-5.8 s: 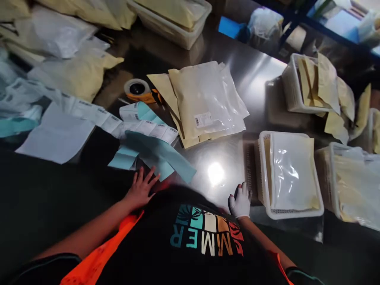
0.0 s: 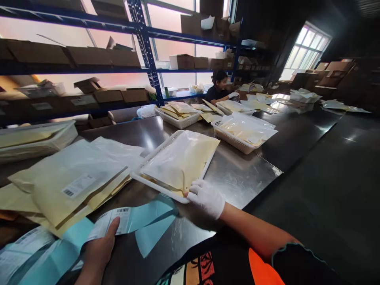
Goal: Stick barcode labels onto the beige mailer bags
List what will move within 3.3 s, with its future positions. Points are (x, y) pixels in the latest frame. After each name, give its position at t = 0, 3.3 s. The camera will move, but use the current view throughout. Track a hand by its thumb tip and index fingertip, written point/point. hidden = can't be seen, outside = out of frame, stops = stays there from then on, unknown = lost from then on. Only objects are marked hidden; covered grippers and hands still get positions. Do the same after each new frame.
white perforated plastic basket: (175, 168) (172, 151)
blue-backed strip of barcode labels: (89, 231) (68, 242)
left hand: (116, 213)/(114, 216) (121, 212)/(120, 209)

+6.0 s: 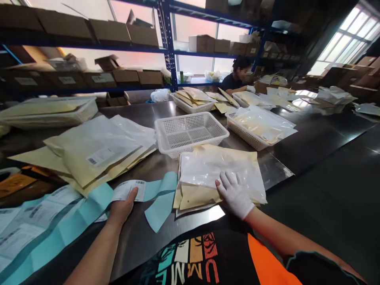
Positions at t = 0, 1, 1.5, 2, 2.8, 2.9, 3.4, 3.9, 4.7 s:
blue-backed strip of barcode labels: (98, 202) (85, 209) (1, 242) outside (54, 225) (52, 224) (52, 224) (45, 230) (45, 226)
stack of beige mailer bags: (217, 180) (211, 150) stops
beige mailer bag: (221, 169) (223, 141) (188, 165) (148, 192) (140, 200) stops
white barcode label: hidden hidden hidden hidden hidden hidden hidden (142, 191) (185, 186)
left hand: (135, 187)/(135, 186) (132, 187)/(129, 184) (26, 231)/(37, 210) (37, 215)/(49, 192) (151, 183)/(150, 189) (145, 183)/(143, 193) (126, 189)/(137, 196) (132, 186)/(129, 206) (105, 182)/(99, 193)
right hand: (219, 195)/(215, 182) (213, 159)/(212, 150) unknown

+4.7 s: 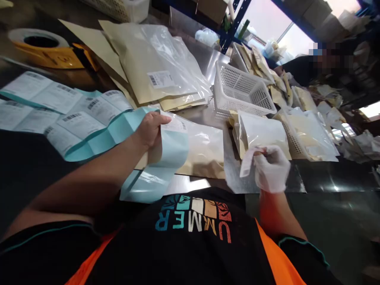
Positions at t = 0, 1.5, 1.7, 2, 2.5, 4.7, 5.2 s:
blue-backed strip of barcode labels: (122, 129) (132, 126) (132, 126) (133, 127) (133, 127) (147, 128) (137, 134)
white barcode label: (247, 162) hidden hidden (210, 152) (208, 153) (208, 155) (219, 152)
left hand: (174, 116)/(165, 124) (183, 134)/(179, 136) (182, 134)/(179, 137) (183, 134)/(177, 137) (183, 134)/(178, 138) (187, 137)/(178, 142) (190, 138)/(182, 144)

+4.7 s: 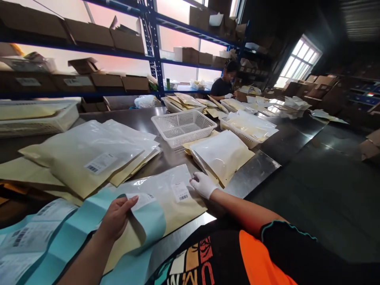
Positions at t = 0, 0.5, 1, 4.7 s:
blue-backed strip of barcode labels: (89, 218) (72, 236) (76, 237) hidden
beige mailer bag: (163, 199) (162, 203) (125, 106) (125, 144)
white barcode label: (181, 192) (182, 185) (156, 113) hidden
left hand: (140, 196)/(138, 204) (139, 197)/(139, 205) (144, 207)/(154, 198) unknown
right hand: (188, 181)/(189, 178) (177, 182)/(179, 182) (163, 106)/(161, 103) (168, 180)/(164, 177)

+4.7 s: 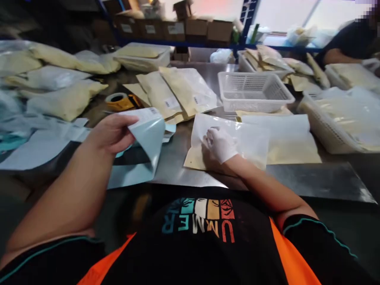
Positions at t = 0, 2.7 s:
beige mailer bag: (229, 145) (208, 151)
right hand: (209, 137)/(207, 134) (249, 144)/(254, 147)

